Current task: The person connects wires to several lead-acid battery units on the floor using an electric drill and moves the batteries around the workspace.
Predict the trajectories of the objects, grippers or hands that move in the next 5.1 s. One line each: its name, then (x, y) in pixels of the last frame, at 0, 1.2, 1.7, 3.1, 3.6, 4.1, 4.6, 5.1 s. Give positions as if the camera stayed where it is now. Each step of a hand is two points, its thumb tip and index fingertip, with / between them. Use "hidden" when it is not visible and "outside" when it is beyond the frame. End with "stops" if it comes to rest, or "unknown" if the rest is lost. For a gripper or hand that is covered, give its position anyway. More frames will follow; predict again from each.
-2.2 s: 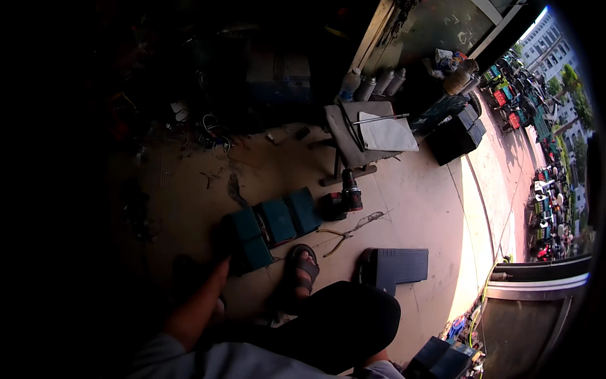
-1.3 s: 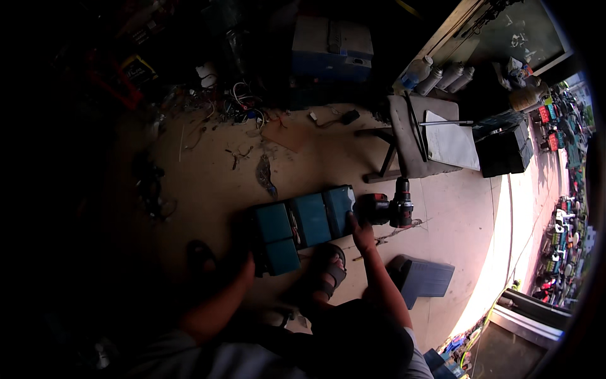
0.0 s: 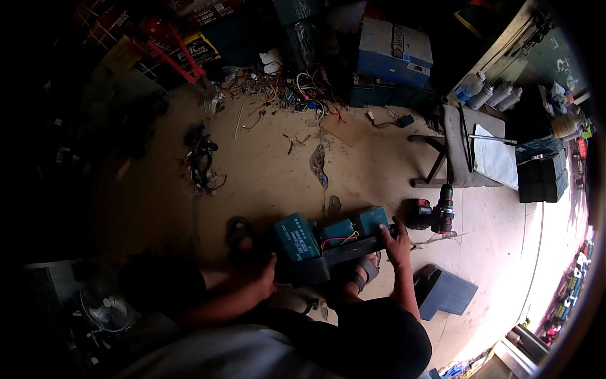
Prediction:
black plastic battery case shell: (331, 260) (313, 198) (281, 248) (294, 259) (297, 258) (298, 252) (291, 251) (372, 232)
teal and black lead-acid battery: (372, 222) (346, 161) (355, 175) (362, 161) (374, 165) stops
teal and black lead-acid battery: (338, 232) hidden (325, 189) stops
teal and black lead-acid battery: (296, 237) (278, 167) (282, 171) stops
left hand: (275, 253)/(289, 264) (237, 175)/(245, 182) (231, 187)/(229, 198) (255, 221)/(253, 222) (256, 219)/(253, 219) (268, 204)/(261, 209) (267, 205)/(255, 214) (221, 193)/(227, 172)
right hand: (381, 228)/(394, 218) (352, 187)/(372, 180) (335, 259)/(344, 246) (367, 183)/(377, 154) (372, 181)/(393, 163) (363, 198)/(384, 189) (317, 280)/(319, 255) (380, 281)/(395, 259)

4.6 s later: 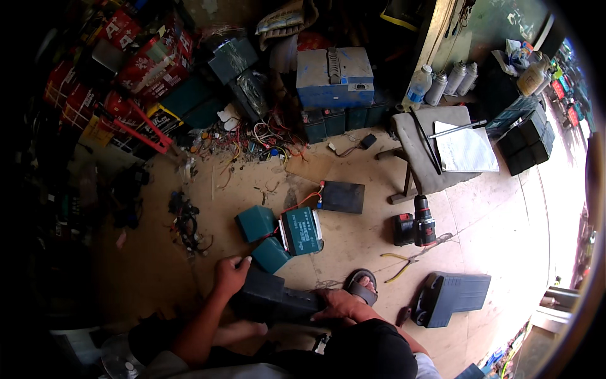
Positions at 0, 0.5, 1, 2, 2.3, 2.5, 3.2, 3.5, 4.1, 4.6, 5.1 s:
black plastic battery case shell: (275, 298) (316, 267) (457, 309) stops
teal and black lead-acid battery: (257, 224) (257, 224) (257, 224) (257, 224) (257, 224) (257, 224) (257, 224) (257, 224) (279, 220) (274, 214) (266, 220)
teal and black lead-acid battery: (271, 255) (271, 255) (271, 255) (277, 248) (278, 252) (284, 263) (294, 291) stops
folded cardboard spacers: (283, 234) (283, 234) (283, 234) (283, 234) (283, 234) (283, 234) (285, 232) (285, 232) (312, 238) (392, 276) (451, 291)
left hand: (248, 259)/(240, 269) (188, 261)/(192, 241) (218, 289)/(218, 277) (293, 263)/(270, 236) (294, 264)/(271, 236) (295, 273)/(282, 247) (300, 303)/(294, 287) (281, 272)/(274, 254) (273, 233)/(280, 202) (272, 210)/(272, 192) (304, 261)/(306, 225)
right hand: (314, 319)/(312, 295) (365, 311)/(376, 286) (457, 315)/(449, 301) (359, 274)/(360, 252) (343, 249)/(349, 227) (309, 235)/(324, 216) (291, 237)/(300, 235) (283, 241)/(293, 244) (329, 238)/(333, 240) (414, 280)/(415, 276) (447, 307)/(451, 306)

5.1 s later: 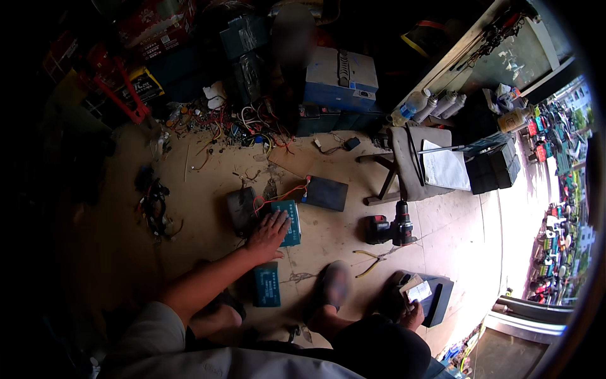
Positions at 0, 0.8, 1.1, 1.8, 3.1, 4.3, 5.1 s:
teal and black lead-acid battery: (286, 223) (290, 237) (300, 247) (327, 244) (331, 248) stops
teal and black lead-acid battery: (266, 284) (266, 284) (266, 284) (266, 284) (268, 279) (277, 292) (265, 276)
red and black cordless drill: (393, 227) (393, 227) (393, 227) (393, 227) (419, 275) outside (301, 318)
folded cardboard spacers: (415, 289) (430, 295) stops
left hand: (281, 253)/(288, 218) (283, 263)/(295, 222) (302, 263)/(297, 232) (317, 273)/(315, 255) (264, 290)/(263, 264) (280, 294)/(275, 276) (273, 284)/(264, 262)
right hand: (411, 304)/(415, 303) (383, 273)/(393, 261) (302, 276)/(314, 249) (325, 256)/(341, 239) (406, 282)/(415, 268) (313, 374)/(324, 361) (310, 321)/(313, 308)

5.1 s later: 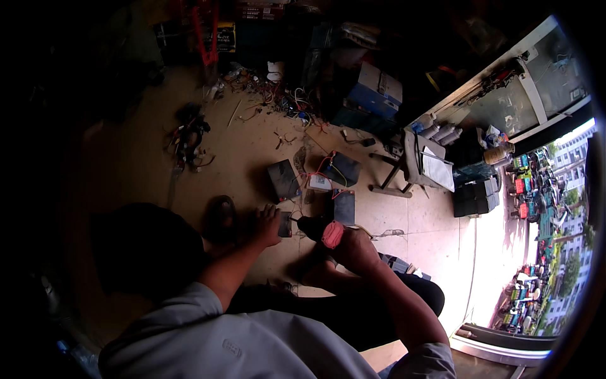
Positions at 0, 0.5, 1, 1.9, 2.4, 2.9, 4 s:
red and black cordless drill: (328, 233) (317, 229) (315, 231) (314, 226) (310, 226) (305, 229) (301, 229)
left hand: (278, 236)/(278, 212) (292, 233)/(289, 216) (288, 227)/(282, 216) (289, 232)/(292, 222) (285, 234)/(280, 218) (288, 236)/(281, 228) (283, 231)/(287, 228)
right hand: (328, 247)/(332, 236) (314, 240)/(322, 234) (314, 242)/(320, 236) (312, 238)/(319, 232) (309, 239)/(315, 234) (307, 240)/(314, 237) (302, 240)/(307, 233)

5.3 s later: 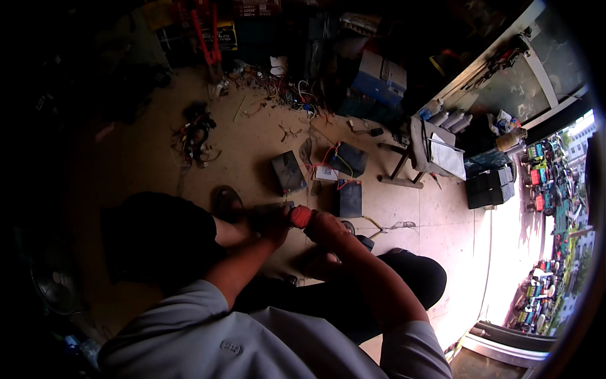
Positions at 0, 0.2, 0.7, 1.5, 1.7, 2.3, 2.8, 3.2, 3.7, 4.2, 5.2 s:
red and black cordless drill: (301, 218) (301, 219) (305, 216) (314, 221) (312, 225) (316, 223) (310, 221) (313, 222) (323, 207) (319, 210) (302, 201)
right hand: (307, 229)/(310, 221) (310, 225)/(311, 220) (312, 225)/(313, 218) (322, 219)/(320, 214) (316, 216)/(314, 213) (321, 228)/(323, 221) (315, 227)/(320, 222) (316, 230)/(322, 224) (321, 223)/(323, 212) (318, 221)/(320, 212) (310, 210)/(312, 210)

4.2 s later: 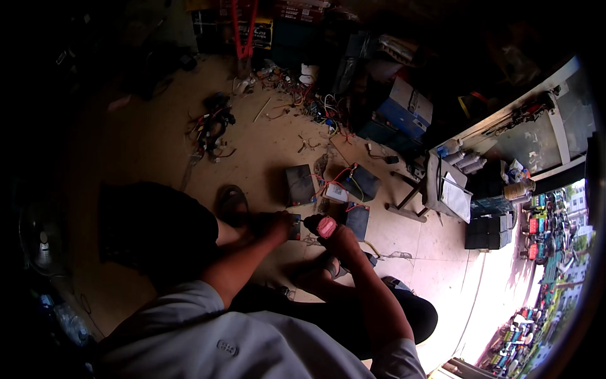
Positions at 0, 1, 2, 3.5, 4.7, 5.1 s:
red and black cordless drill: (324, 227) (309, 216) (318, 222) (322, 209) (323, 210) (314, 198)
left hand: (291, 228)/(289, 221) (292, 230)/(289, 221) (291, 225)/(293, 219) (287, 225)/(286, 221) (289, 223)/(289, 220) (290, 212)/(288, 209)
right hand: (320, 239)/(325, 230) (316, 227)/(317, 227) (319, 235)/(323, 232) (316, 224)/(320, 214) (318, 225)/(322, 215) (315, 214)/(316, 208)

